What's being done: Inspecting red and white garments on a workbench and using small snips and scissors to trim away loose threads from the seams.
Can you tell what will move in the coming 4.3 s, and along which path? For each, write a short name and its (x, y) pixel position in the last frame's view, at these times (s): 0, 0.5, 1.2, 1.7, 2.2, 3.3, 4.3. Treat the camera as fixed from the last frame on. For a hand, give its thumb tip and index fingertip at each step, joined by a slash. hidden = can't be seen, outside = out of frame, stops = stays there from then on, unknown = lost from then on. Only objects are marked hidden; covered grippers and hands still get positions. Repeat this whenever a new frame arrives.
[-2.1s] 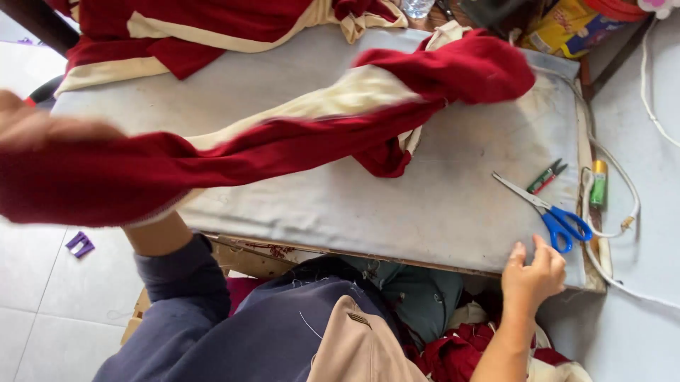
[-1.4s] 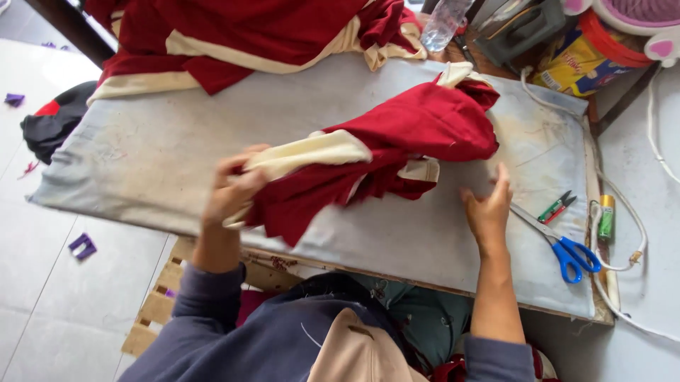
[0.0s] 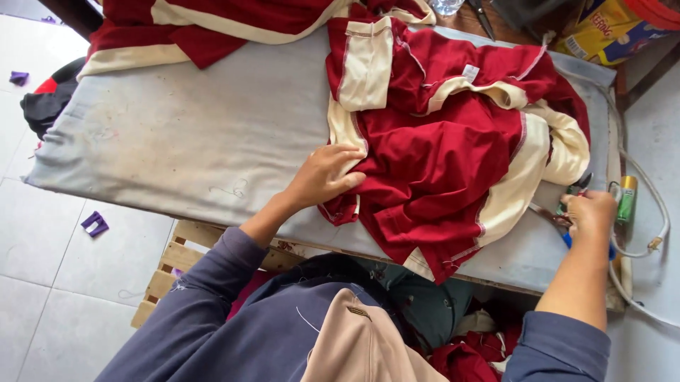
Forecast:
red and cream shirt: (452, 149) (450, 149) (435, 169) (446, 183) outside (507, 160) (513, 126)
small thread snips: (574, 194) (578, 245) (547, 341) hidden hidden (509, 322) (494, 276)
left hand: (362, 178)/(365, 157) (320, 181)/(318, 178) (274, 156)/(276, 154) (277, 190)/(281, 171) (416, 29)/(423, 12) (480, 272)/(465, 285) (467, 249)/(468, 241)
right hand: (560, 195)/(571, 194) (547, 249)/(559, 240) (530, 334)/(541, 337) (588, 340)/(594, 341) outside (484, 297)/(486, 301) (475, 258)/(475, 258)

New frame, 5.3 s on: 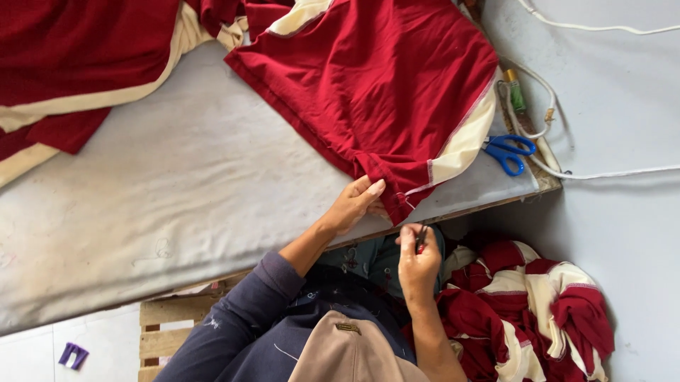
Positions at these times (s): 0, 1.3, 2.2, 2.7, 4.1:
red and cream shirt: (377, 85) (372, 84) (341, 62) (334, 60) (343, 63)
small thread snips: (421, 240) (413, 218) (389, 169) (389, 175) (400, 186)
left hand: (384, 185)/(392, 181) (382, 179)/(386, 181) (359, 136)/(357, 143) (358, 136)/(356, 144) (368, 150)/(369, 156)
right hand: (408, 228)/(405, 230) (402, 213)/(411, 209) (378, 167)/(389, 164) (377, 171)/(388, 170) (388, 183)/(398, 187)

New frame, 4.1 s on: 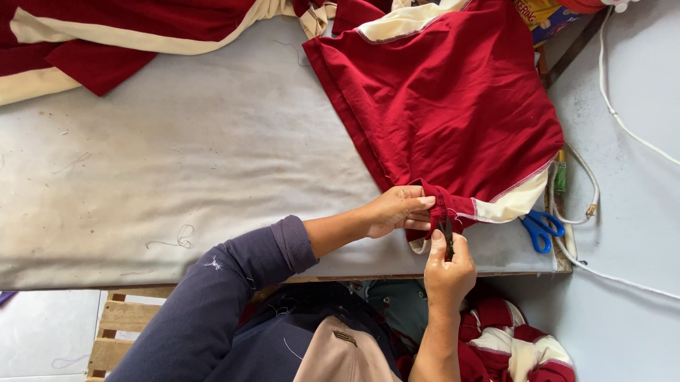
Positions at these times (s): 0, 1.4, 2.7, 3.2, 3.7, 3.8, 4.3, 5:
small thread snips: (447, 239) (456, 249) (425, 263) (469, 254) (463, 262) (460, 259) (463, 259) (468, 259)
left hand: (436, 200)/(434, 205) (442, 215)/(430, 222) (438, 219)/(433, 222) (438, 217)/(433, 219) (437, 206)/(418, 210) (437, 206)/(426, 211) (439, 212)/(436, 217) (437, 233)/(452, 222)
right hand: (436, 232)/(443, 237) (443, 244)/(455, 247) (405, 250)/(407, 257) (457, 237)/(455, 241) (452, 254)/(459, 250) (445, 249)/(449, 251) (459, 248)/(448, 256) (451, 244)/(451, 239)

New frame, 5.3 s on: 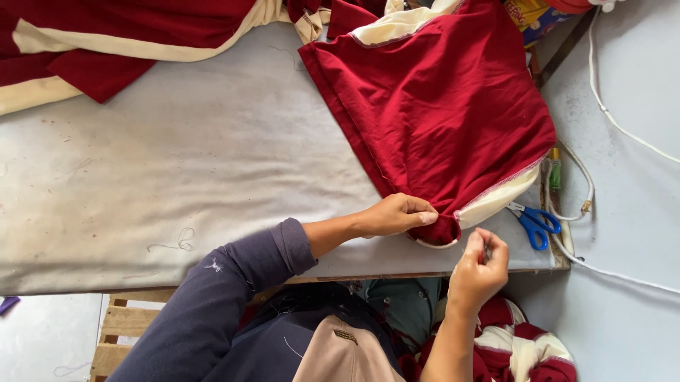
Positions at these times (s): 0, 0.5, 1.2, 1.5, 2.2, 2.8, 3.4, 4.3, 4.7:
small thread snips: (486, 254) (452, 256) (474, 256) (448, 249) (450, 260) (455, 259) (454, 255) (446, 258) (449, 260)
right hand: (479, 236)/(480, 234) (433, 254)/(423, 262) (465, 235)/(470, 232) (438, 232)/(438, 234) (441, 241)/(438, 245) (448, 244)/(445, 246) (443, 239)/(446, 235) (435, 251)/(446, 250) (438, 255)/(448, 254)

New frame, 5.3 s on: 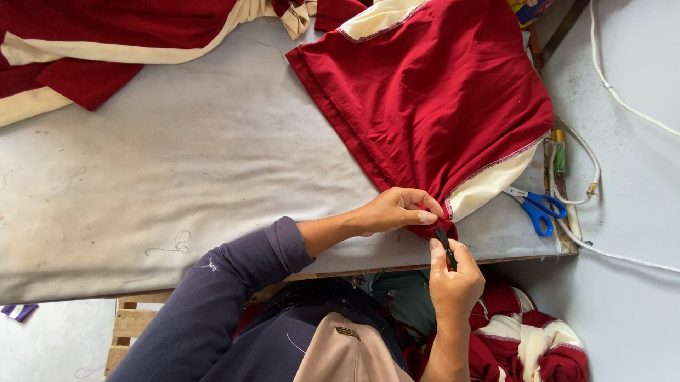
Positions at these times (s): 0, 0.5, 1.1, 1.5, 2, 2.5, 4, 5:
red and cream shirt: (430, 103) (431, 103) (431, 102) (431, 100) (431, 103) (442, 100) (473, 118) (493, 165)
small thread snips: (446, 249) (455, 250) (450, 247) (454, 251) (470, 250) hidden (534, 246) (554, 331)
left hand: (436, 219)/(442, 217) (434, 216)/(442, 216) (431, 205)/(441, 199) (431, 204)/(442, 197) (432, 208)/(442, 207) (399, 146)/(406, 150) (387, 164)/(396, 145) (373, 206)/(394, 193)
right hand: (434, 243)/(447, 243) (435, 242)/(452, 236) (436, 228)/(437, 227) (434, 229)/(442, 229) (449, 237)/(452, 228) (550, 258)/(561, 272) (516, 230)/(519, 232) (540, 316)/(536, 314)

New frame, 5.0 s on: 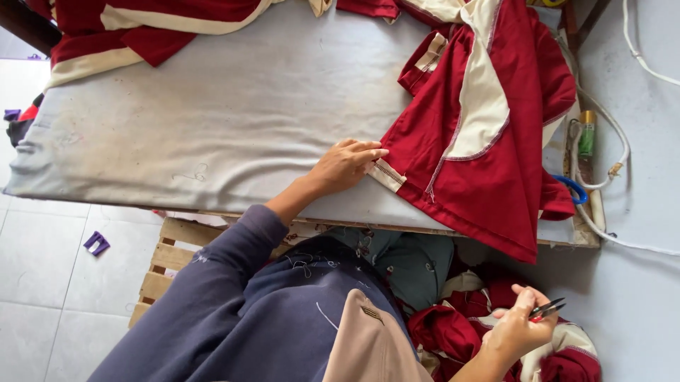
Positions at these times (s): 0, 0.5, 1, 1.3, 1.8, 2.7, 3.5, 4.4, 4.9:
red and cream shirt: (489, 127) (479, 127) (480, 117) (482, 119) (476, 116) (474, 115) stops
small thread snips: (544, 311) (503, 301) (458, 268) (449, 250) (416, 216) (392, 179) (378, 170) (387, 172) (380, 169)
left hand: (368, 163)/(388, 152) (357, 174)/(356, 175) (376, 177)/(386, 165) (375, 161)/(373, 160) (370, 166)/(376, 162) (360, 154)/(360, 153) (364, 149)/(365, 151) (367, 155)/(366, 154) (367, 157)/(365, 156)
right hand: (530, 294)/(527, 292) (488, 285)/(483, 287) (443, 257)/(438, 258) (446, 258)/(445, 241) (409, 218)/(416, 200) (392, 186)/(398, 168) (380, 174)/(379, 160) (386, 177)/(389, 159) (381, 174)/(381, 160)

